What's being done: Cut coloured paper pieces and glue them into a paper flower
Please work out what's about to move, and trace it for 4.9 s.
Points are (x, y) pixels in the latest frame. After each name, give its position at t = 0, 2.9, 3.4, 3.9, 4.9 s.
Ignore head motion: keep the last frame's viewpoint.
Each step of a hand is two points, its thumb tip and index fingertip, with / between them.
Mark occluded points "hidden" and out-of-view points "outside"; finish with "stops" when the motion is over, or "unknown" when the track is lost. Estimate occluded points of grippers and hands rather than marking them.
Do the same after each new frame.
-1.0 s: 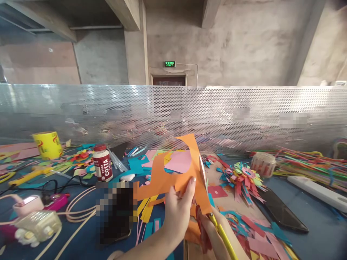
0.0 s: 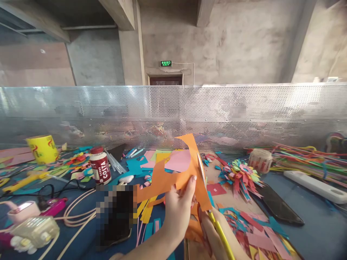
scissors with yellow and red handles: (208, 208) (211, 203) (212, 203) (211, 203) (209, 200)
orange paper sheet with curved cutouts: (178, 176) (180, 175) (181, 175) (181, 176) (169, 166)
left hand: (195, 178)/(193, 188) (177, 176)/(173, 175) stops
right hand: (198, 212)/(195, 204) (207, 211)/(214, 222) (207, 208)/(215, 222) (204, 207)/(217, 224) (209, 218)/(216, 220)

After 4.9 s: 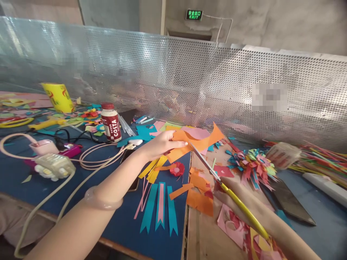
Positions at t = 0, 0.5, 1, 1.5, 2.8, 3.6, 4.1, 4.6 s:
scissors with yellow and red handles: (218, 179) (224, 164) (248, 156) (248, 154) (227, 166) (222, 170) stops
orange paper sheet with curved cutouts: (178, 138) (175, 134) (210, 160) (208, 166) stops
orange paper strip: (180, 191) (180, 191) (180, 191) (180, 191) (184, 188) (163, 168) (168, 163) (169, 170)
bunch of orange paper offcuts: (200, 196) (200, 196) (200, 196) (209, 187) (217, 203) stops
right hand: (215, 195)/(221, 198) (227, 172)/(231, 168) (241, 161)/(247, 164) (243, 161)/(248, 165) (227, 173)/(231, 172) (223, 176)/(230, 179) stops

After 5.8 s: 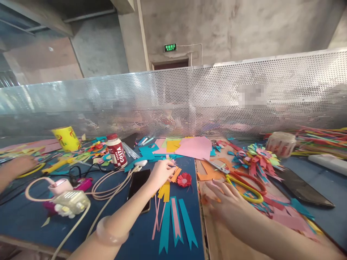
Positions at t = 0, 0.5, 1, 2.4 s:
left hand: (176, 168)/(175, 167) (187, 181)/(186, 178) (187, 179)/(186, 180) (185, 178)/(182, 181)
right hand: (218, 209)/(205, 198) (203, 195)/(187, 189) (200, 185)/(196, 183) (193, 177)/(197, 179)

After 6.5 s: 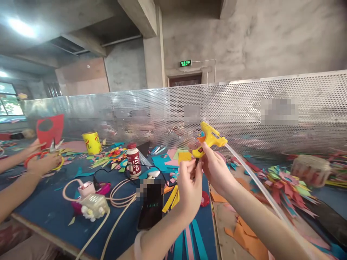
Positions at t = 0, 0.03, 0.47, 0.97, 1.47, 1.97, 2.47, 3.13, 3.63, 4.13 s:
yellow hot glue gun: (210, 138) (210, 137) (246, 115) (296, 113) (241, 182) (245, 180) (262, 184) (309, 179) (290, 175) (275, 172)
thin blue paper scrap: hidden hidden (228, 109) (256, 112) (220, 184) (222, 183) (238, 180) (219, 159) (196, 168) (234, 168)
left hand: (200, 166)/(197, 163) (201, 167)/(199, 164) (182, 169)/(179, 174) outside outside/(183, 258) (216, 178)/(222, 181) (256, 194)/(258, 191) (216, 166)/(216, 171) (205, 173)/(204, 178) (235, 173)/(235, 170)
right hand: (205, 145)/(191, 145) (206, 144)/(192, 144) (238, 126)/(223, 125) (299, 125)/(275, 124) (249, 194)/(275, 244) (249, 194)/(273, 237) (266, 196)/(272, 220) (314, 196)/(332, 218) unknown

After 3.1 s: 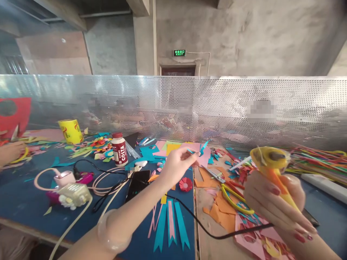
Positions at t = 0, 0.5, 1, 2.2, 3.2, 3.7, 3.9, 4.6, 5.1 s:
short orange paper strip: (153, 178) (153, 178) (153, 178) (153, 178) (153, 178) (153, 178) (153, 178) (155, 178) (165, 173)
yellow hot glue gun: (271, 162) (258, 160) (247, 158) (243, 161) (271, 153) (275, 149) (232, 165) (191, 163) (197, 160)
thin blue paper scrap: (203, 148) (182, 158) (215, 157) hidden hidden hidden hidden hidden hidden
left hand: (199, 154)/(199, 159) (190, 162)/(189, 167) (216, 161)/(216, 159) (237, 169)/(238, 169) (202, 168)/(193, 175) unknown

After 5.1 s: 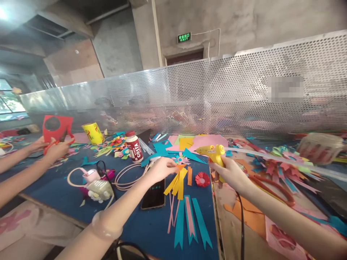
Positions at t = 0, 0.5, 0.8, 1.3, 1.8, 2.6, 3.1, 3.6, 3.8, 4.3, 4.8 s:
short orange paper strip: (179, 168) (191, 158) (191, 162) (195, 165) (194, 162) (190, 165) stops
yellow hot glue gun: (214, 153) (218, 149) (215, 152) (212, 156) (215, 156) (227, 176) stops
left hand: (180, 169)/(180, 171) (192, 160)/(192, 159) (191, 165)/(191, 161) (192, 162)/(198, 165) (192, 160)/(193, 159) (189, 160)/(187, 163) stops
right hand: (209, 162)/(210, 166) (211, 159)/(212, 161) (207, 162)/(207, 162) (205, 166)/(204, 165) (204, 165)/(204, 164) (219, 186)/(218, 185) (218, 186)/(218, 186) (218, 187)/(218, 186) (219, 187)/(218, 185) (220, 187)/(222, 192) (221, 187)/(223, 193)

